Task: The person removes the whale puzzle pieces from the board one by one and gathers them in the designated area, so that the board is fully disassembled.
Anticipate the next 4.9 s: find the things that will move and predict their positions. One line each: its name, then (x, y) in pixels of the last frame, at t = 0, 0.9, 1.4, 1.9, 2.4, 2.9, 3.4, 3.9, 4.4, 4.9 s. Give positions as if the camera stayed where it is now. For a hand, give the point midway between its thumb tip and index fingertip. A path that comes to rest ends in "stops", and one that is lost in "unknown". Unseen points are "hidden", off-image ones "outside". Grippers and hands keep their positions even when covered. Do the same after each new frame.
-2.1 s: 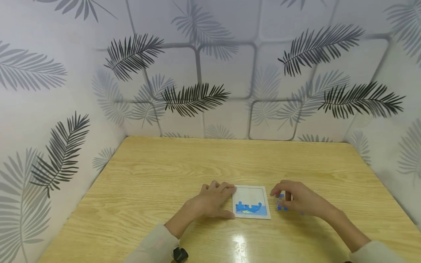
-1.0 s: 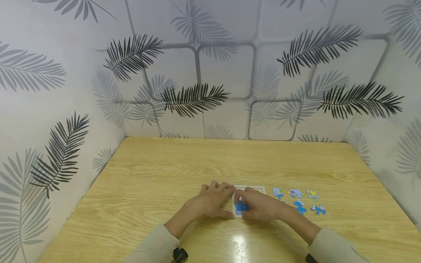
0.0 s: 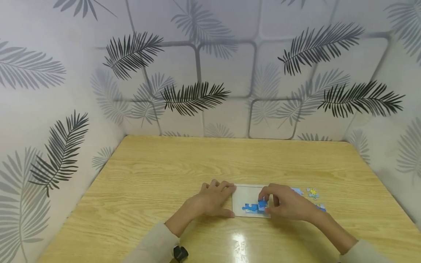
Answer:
blue whale-head corner puzzle piece: (262, 205) (285, 220) stops
blue whale-belly edge puzzle piece: (251, 209) (251, 209) (251, 209) (251, 209) (250, 208) (251, 209) (264, 205) (298, 210) (305, 220) (305, 223)
right hand: (259, 201) (282, 215) (275, 207) (253, 202) (247, 203) (247, 204) (262, 199) (289, 205) (299, 214) (294, 209)

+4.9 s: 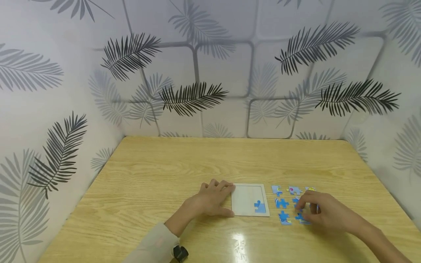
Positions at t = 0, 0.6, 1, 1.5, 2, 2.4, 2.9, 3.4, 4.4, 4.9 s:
light blue corner puzzle piece: (261, 207) (261, 207) (260, 207) (261, 207) (260, 206) (260, 207) (260, 207) (260, 207) (309, 214) (326, 222)
right hand: (293, 208) (263, 200) (253, 203) (254, 204) (254, 203) (255, 202) (256, 201) (257, 203) (300, 207) (318, 215)

